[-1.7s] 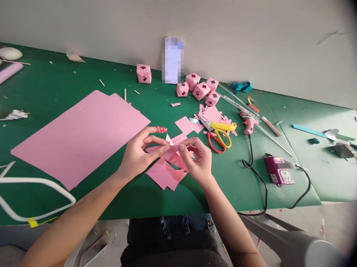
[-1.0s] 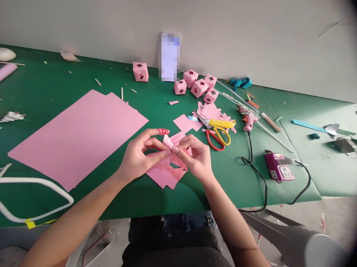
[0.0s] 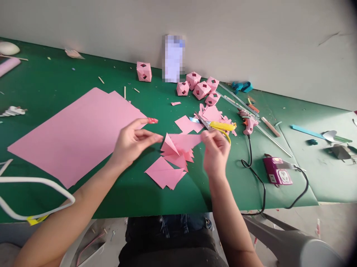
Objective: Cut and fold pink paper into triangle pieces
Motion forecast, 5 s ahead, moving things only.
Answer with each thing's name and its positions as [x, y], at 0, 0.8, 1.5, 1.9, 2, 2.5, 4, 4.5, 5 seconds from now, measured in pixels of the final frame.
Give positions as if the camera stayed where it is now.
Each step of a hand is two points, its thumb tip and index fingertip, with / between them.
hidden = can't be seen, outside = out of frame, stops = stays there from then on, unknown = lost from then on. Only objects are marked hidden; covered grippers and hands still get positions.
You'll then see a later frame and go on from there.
small creased pink paper square: [187, 141] [167, 149] [168, 143] [169, 144] [169, 145] [169, 157] [173, 148] [173, 151] [172, 153]
left hand: [161, 136]/[153, 121] [164, 146]/[159, 128] [162, 137]/[159, 125] [162, 139]/[160, 126] [163, 140]/[160, 125] [167, 148]/[160, 118] [172, 148]/[165, 129] [173, 151]/[166, 129] [174, 151]/[165, 130]
right hand: [205, 131]/[207, 144] [177, 141]/[178, 138] [175, 145]/[176, 140] [176, 145]/[178, 144] [177, 146]/[178, 143] [168, 157]/[167, 150] [175, 141]/[177, 144] [176, 141]/[176, 142] [174, 143]/[175, 142]

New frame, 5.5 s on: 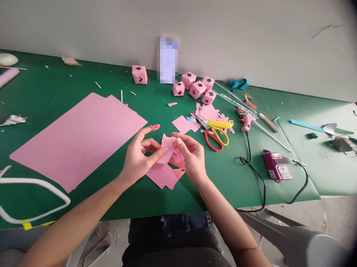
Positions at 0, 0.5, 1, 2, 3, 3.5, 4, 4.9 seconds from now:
small creased pink paper square: [167, 149] [167, 155] [171, 117] [163, 108] [173, 116] [161, 98] [166, 103] [180, 109]
left hand: [169, 148]/[159, 128] [170, 147]/[163, 128] [182, 105]/[174, 82] [172, 106]/[166, 74] [178, 107]/[175, 90] [165, 89]/[158, 76] [168, 94]/[165, 75] [179, 97]/[177, 81]
right hand: [174, 139]/[172, 139] [169, 146]/[170, 150] [175, 114]/[177, 118] [171, 110]/[175, 119] [177, 111]/[176, 115] unknown

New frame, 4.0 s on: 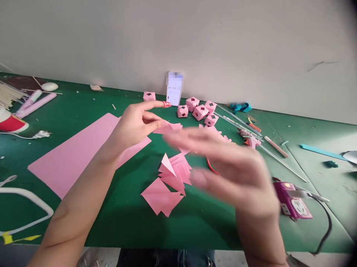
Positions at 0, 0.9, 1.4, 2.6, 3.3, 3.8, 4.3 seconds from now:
small creased pink paper square: [167, 128] [179, 135] [182, 118] [179, 120] [168, 121] [181, 121] [182, 123]
left hand: [169, 121]/[168, 105] [178, 125]/[177, 110] [181, 135]/[174, 95] [181, 135]/[174, 99] [174, 119]/[169, 102] [188, 131]/[183, 108] [187, 130]/[180, 109]
right hand: [181, 162]/[176, 147] [192, 129]/[192, 136] [191, 121]/[190, 126] [176, 136]/[180, 123] [174, 136]/[170, 129] [182, 126]/[183, 129] [182, 124]/[187, 117]

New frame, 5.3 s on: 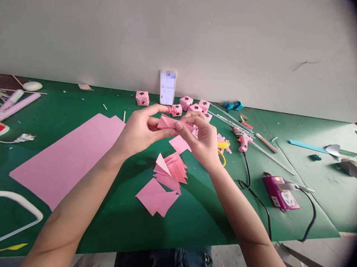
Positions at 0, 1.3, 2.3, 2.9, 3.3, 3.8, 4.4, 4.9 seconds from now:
small creased pink paper square: [174, 124] [169, 119] [171, 117] [170, 116] [171, 117] [175, 119] [175, 117] [174, 122]
left hand: [181, 131]/[174, 112] [174, 125]/[163, 102] [175, 124]/[163, 102] [177, 118]/[162, 104] [177, 119]/[163, 108] [177, 121]/[165, 108] [176, 115]/[168, 111] [177, 116]/[173, 111]
right hand: [176, 123]/[177, 129] [173, 122]/[176, 128] [176, 123]/[179, 127] [179, 119]/[177, 123] [177, 119]/[176, 126] [178, 118]/[179, 125] [179, 119]/[176, 119] [172, 126]/[171, 120]

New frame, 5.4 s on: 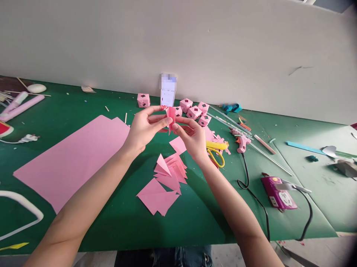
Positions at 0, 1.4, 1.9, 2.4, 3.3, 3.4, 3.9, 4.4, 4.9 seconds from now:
small creased pink paper square: [171, 119] [168, 125] [170, 123] [170, 121] [169, 127] [169, 127] [166, 126] stops
left hand: [177, 119]/[169, 108] [170, 118]/[168, 104] [170, 121]/[167, 105] [171, 125]/[166, 106] [170, 129]/[167, 113] [169, 129]/[167, 114] [168, 128]/[164, 110] [167, 129]/[164, 110] [165, 129]/[165, 110]
right hand: [173, 124]/[174, 120] [173, 126]/[173, 125] [175, 124]/[177, 127] [174, 125]/[178, 129] [176, 125]/[180, 134] [176, 125]/[180, 134] [167, 133]/[173, 141] [172, 130]/[171, 135] [176, 129]/[176, 133]

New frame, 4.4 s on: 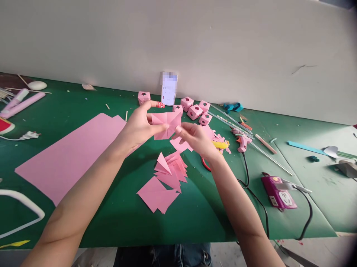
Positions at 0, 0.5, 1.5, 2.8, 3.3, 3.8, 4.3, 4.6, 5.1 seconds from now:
small creased pink paper square: [167, 125] [165, 123] [169, 122] [171, 129] [168, 127] [165, 123] [165, 115] [165, 115] [169, 125]
left hand: [168, 128]/[165, 108] [165, 127]/[166, 108] [172, 130]/[172, 106] [173, 133]/[175, 111] [175, 131]/[172, 110] [168, 127]/[162, 103] [167, 119]/[157, 95] [167, 119]/[157, 93] [168, 130]/[167, 103]
right hand: [173, 128]/[172, 134] [177, 127]/[177, 131] [175, 124]/[177, 128] [178, 120]/[180, 129] [174, 128]/[179, 138] [172, 130]/[175, 137] [164, 129]/[165, 136] [189, 112]/[176, 121] [181, 124]/[179, 125]

